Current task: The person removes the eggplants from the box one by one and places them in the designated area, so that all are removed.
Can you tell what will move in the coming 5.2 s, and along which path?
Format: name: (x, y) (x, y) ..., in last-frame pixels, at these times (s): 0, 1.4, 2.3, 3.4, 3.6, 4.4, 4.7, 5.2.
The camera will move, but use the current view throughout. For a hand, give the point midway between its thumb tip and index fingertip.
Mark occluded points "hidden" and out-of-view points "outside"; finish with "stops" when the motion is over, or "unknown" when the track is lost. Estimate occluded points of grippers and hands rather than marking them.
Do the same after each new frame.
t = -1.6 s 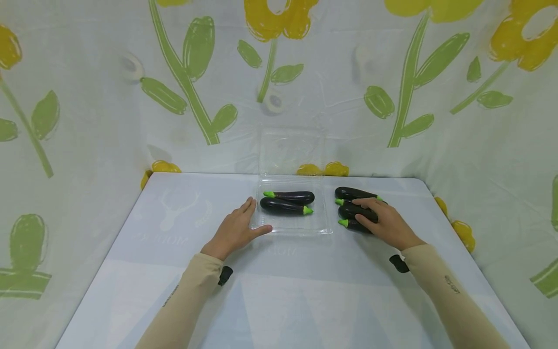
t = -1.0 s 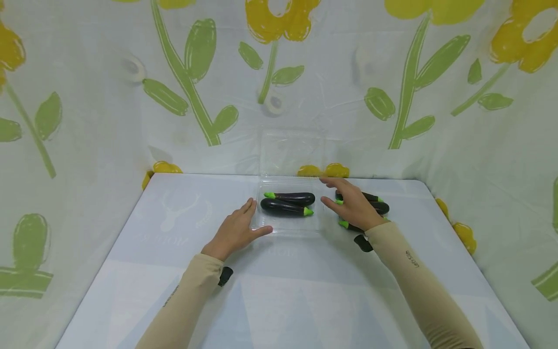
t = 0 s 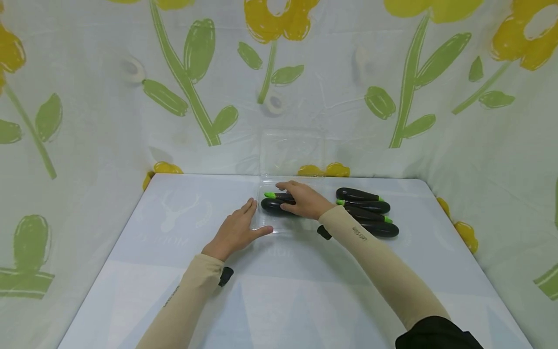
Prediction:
dark purple eggplant with green stem: (283, 207) (284, 216) (283, 205) (315, 190) (329, 193) (362, 205) (369, 216) (370, 226)
right hand: (277, 197) (274, 214) (273, 205) (310, 192) (324, 195) (358, 208) (366, 216) (367, 227)

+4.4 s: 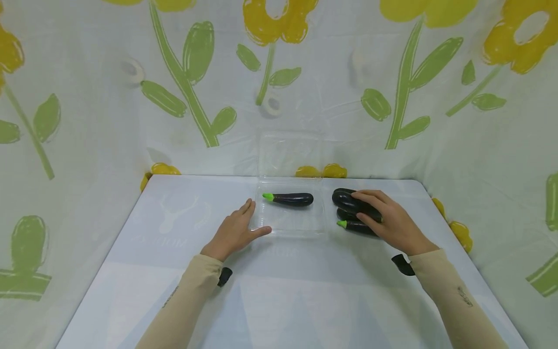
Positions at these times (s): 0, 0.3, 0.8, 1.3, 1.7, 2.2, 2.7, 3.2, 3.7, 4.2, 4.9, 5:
dark purple eggplant with green stem: (359, 205) (364, 214) (366, 225) (366, 234) (365, 234) (365, 236) (366, 237) (373, 237) stops
right hand: (356, 208) (363, 216) (364, 226) (360, 235) (360, 236) (362, 236) (362, 236) (359, 228) (339, 218) (320, 208) (296, 194) (294, 194)

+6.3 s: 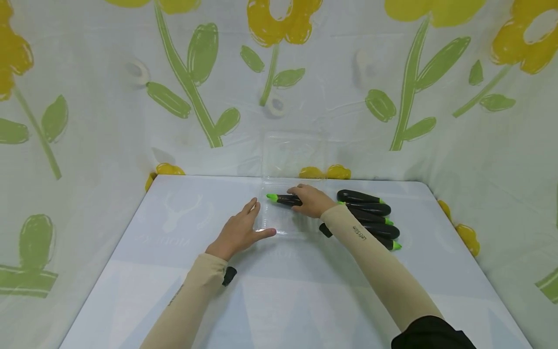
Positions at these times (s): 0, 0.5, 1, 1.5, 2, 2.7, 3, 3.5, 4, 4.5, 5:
dark purple eggplant with green stem: (292, 201) (294, 207) (295, 209) (294, 209) (294, 203) (305, 200) (318, 200) (351, 206) (371, 232) (371, 249) (371, 251)
right hand: (288, 202) (291, 207) (293, 210) (292, 209) (292, 204) (303, 202) (316, 202) (350, 211) (373, 235) (372, 253) (373, 255)

